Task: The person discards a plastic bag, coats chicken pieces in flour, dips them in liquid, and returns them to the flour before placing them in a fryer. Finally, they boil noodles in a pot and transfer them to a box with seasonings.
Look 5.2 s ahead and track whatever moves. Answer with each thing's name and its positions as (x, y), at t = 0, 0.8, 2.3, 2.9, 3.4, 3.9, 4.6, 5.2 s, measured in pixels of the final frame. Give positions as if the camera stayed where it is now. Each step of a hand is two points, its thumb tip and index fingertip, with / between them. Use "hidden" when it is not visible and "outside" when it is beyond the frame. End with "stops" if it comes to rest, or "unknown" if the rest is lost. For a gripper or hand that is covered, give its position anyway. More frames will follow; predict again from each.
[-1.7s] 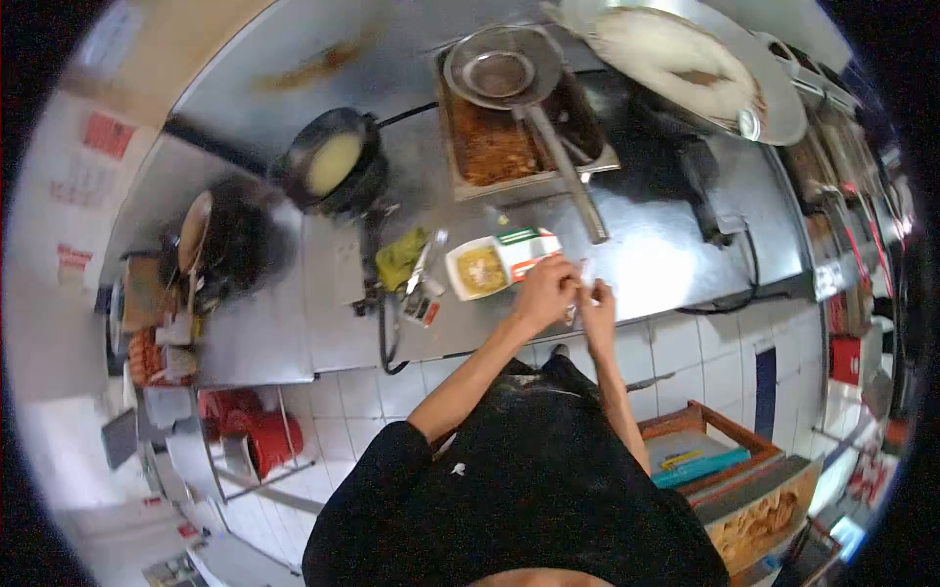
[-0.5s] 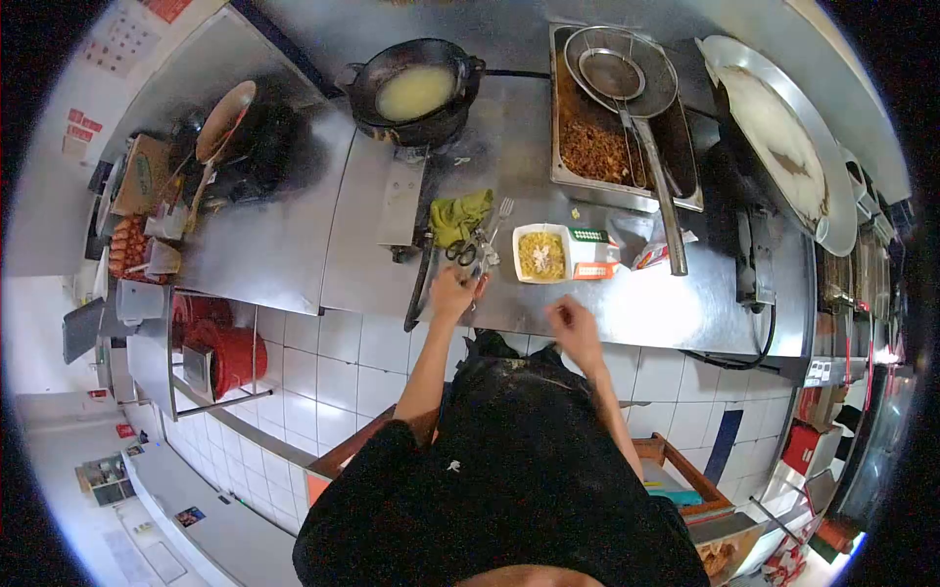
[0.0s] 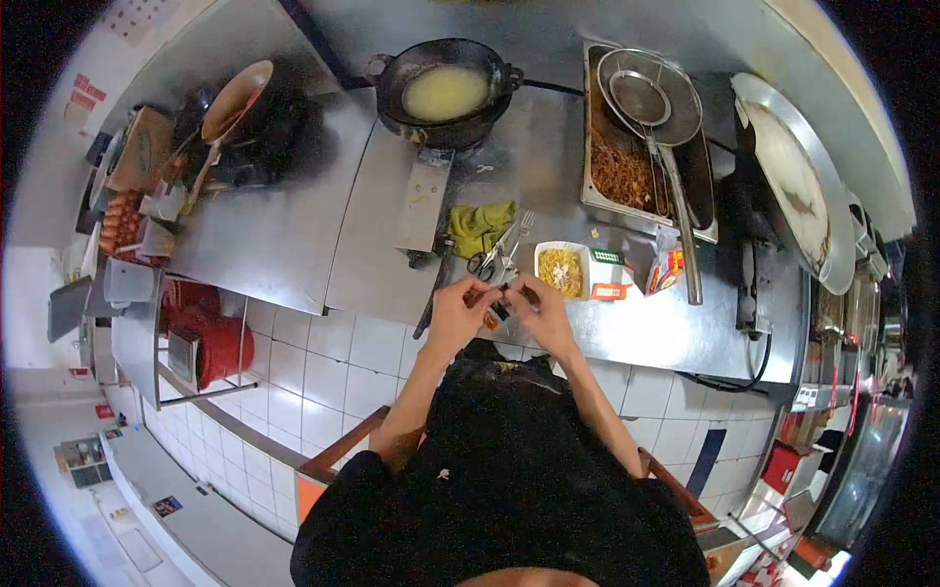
small sauce sachet: (496, 310) (549, 299) (562, 270) (544, 262) (529, 257) (524, 245) (540, 231) (557, 283)
black-handled scissors: (488, 258) (488, 258) (500, 261) (508, 256) (509, 248) (508, 237) (477, 243) (474, 267)
left hand: (494, 289)/(489, 287) (543, 288)/(533, 287) (486, 270)/(502, 245) (491, 263)/(507, 238) (486, 258)/(501, 234) (488, 248)/(505, 219) (480, 260)/(475, 244) (545, 286)/(538, 286)
right hand: (510, 294)/(518, 294) (571, 280)/(566, 280) (562, 261)/(560, 257) (549, 254)/(548, 250) (534, 246)/(533, 242) (525, 237)/(523, 234) (542, 229)/(546, 223) (560, 286)/(554, 286)

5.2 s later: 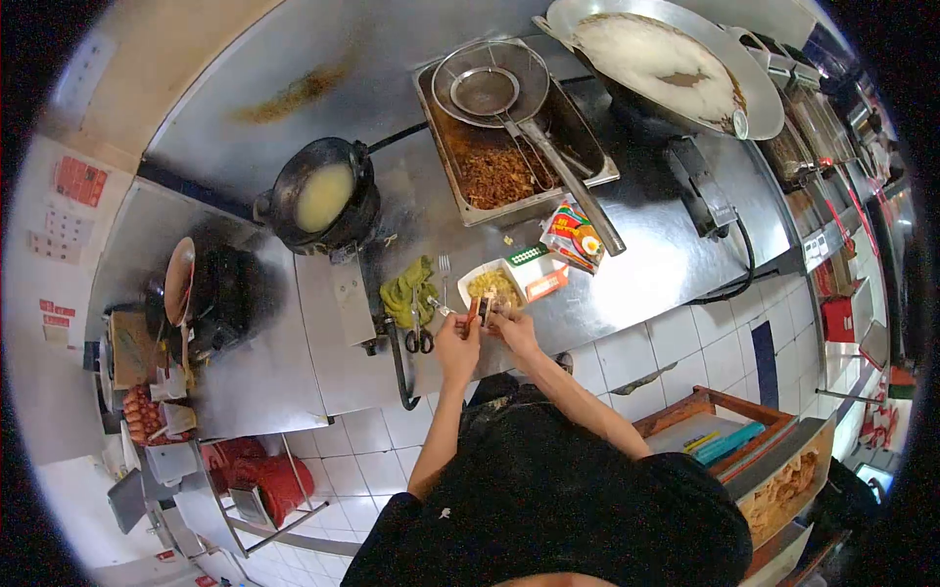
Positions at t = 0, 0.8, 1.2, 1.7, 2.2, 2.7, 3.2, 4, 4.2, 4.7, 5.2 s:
paper takeout box of noodles: (514, 282) (514, 282) (514, 282) (514, 282) (514, 282) (503, 281) (555, 310) (766, 254) (766, 226) (775, 220) (775, 220)
metal fork: (444, 276) (444, 276) (444, 276) (444, 276) (444, 276) (443, 285) (443, 293) (615, 268) (759, 203) (803, 209) (806, 226)
left hand: (475, 317)/(470, 320) (483, 314)/(480, 308) (493, 302)/(488, 307) (492, 293)/(484, 298) (478, 298)/(479, 302) (409, 269)/(395, 263) (452, 289)/(439, 287) (638, 228)/(623, 243) (786, 220)/(779, 221) (810, 207)/(809, 206) (816, 227)/(814, 228)
right hand: (489, 309)/(487, 311) (486, 305)/(478, 302) (492, 304)/(483, 308) (487, 309)/(490, 311) (482, 318)/(489, 312) (520, 280)/(521, 275) (571, 315)/(573, 307) (780, 253)/(770, 246) (777, 226)/(765, 225) (855, 234)/(856, 235) (839, 205)/(838, 209)

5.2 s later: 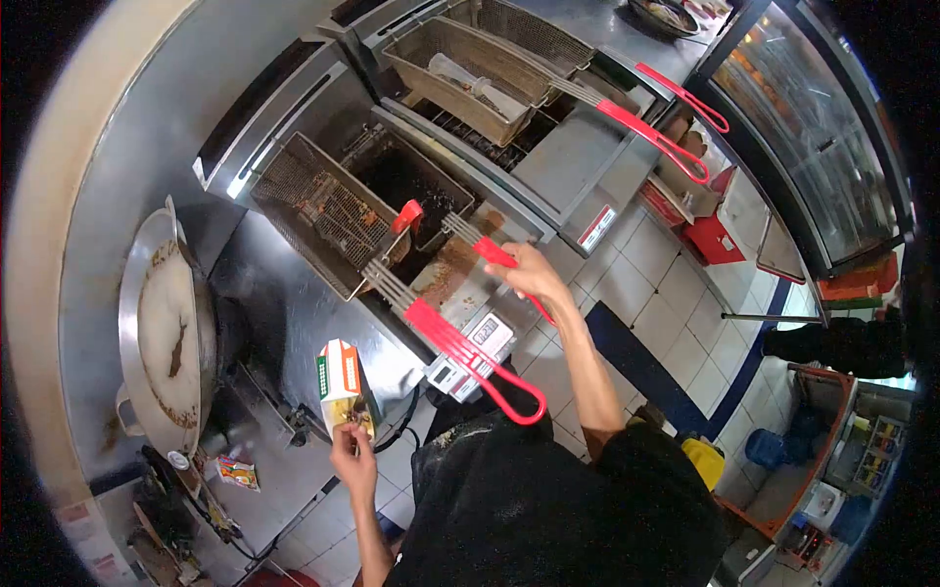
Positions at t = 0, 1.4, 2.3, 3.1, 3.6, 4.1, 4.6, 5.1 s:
metal fork: (357, 417) (322, 435) (363, 416) (329, 345) (329, 260) (330, 234) (295, 416) (312, 368)
wire fryer basket with red handle: (408, 188) (412, 188) (412, 143) (389, 152) stops
left hand: (359, 425)/(358, 427) (335, 448)/(334, 449) (374, 420)/(375, 423) (342, 360)/(340, 360) (319, 279)/(312, 272) (320, 259)/(316, 248) (303, 437)/(302, 432) (322, 381)/(321, 385)
right hand: (488, 265)/(498, 264) (483, 247)/(498, 254) (564, 256)/(568, 254) (521, 220)/(536, 224) (562, 233)/(542, 243) (539, 286)/(536, 294) (532, 308)/(532, 315) (515, 326)/(517, 333)

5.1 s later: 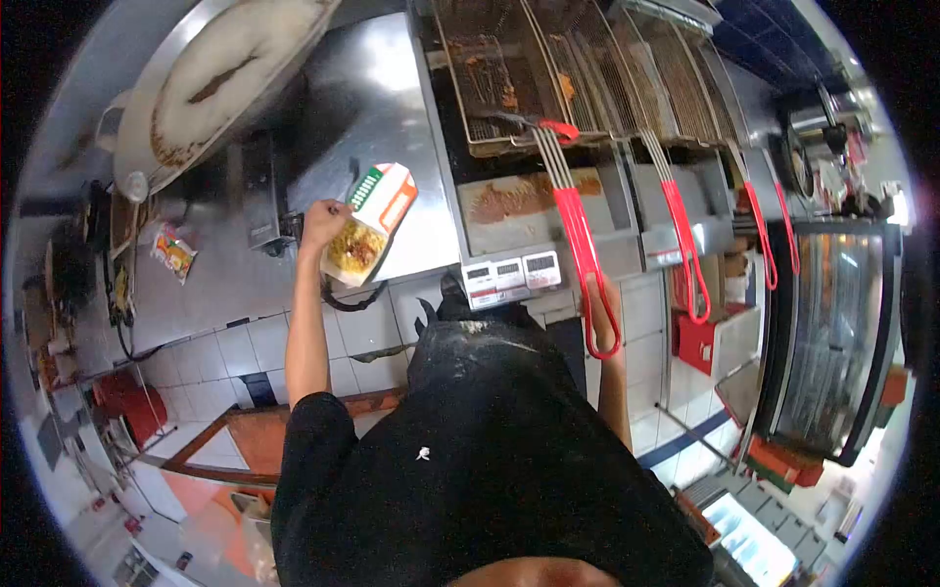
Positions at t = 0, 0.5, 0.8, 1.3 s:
paper takeout box of noodles: (369, 225) (366, 205) (381, 217) (381, 217)
metal fork: (350, 183) (322, 177) hidden hidden
red-handled tongs: (532, 122) (532, 122) (532, 122) (559, 126)
left hand: (353, 202)/(344, 207) (321, 201)/(318, 202) (427, 113)/(425, 100) (569, 145)/(562, 133)
right hand: (592, 275)/(582, 282) (605, 285)/(600, 290) (631, 289)/(625, 295) (665, 323)/(662, 330)

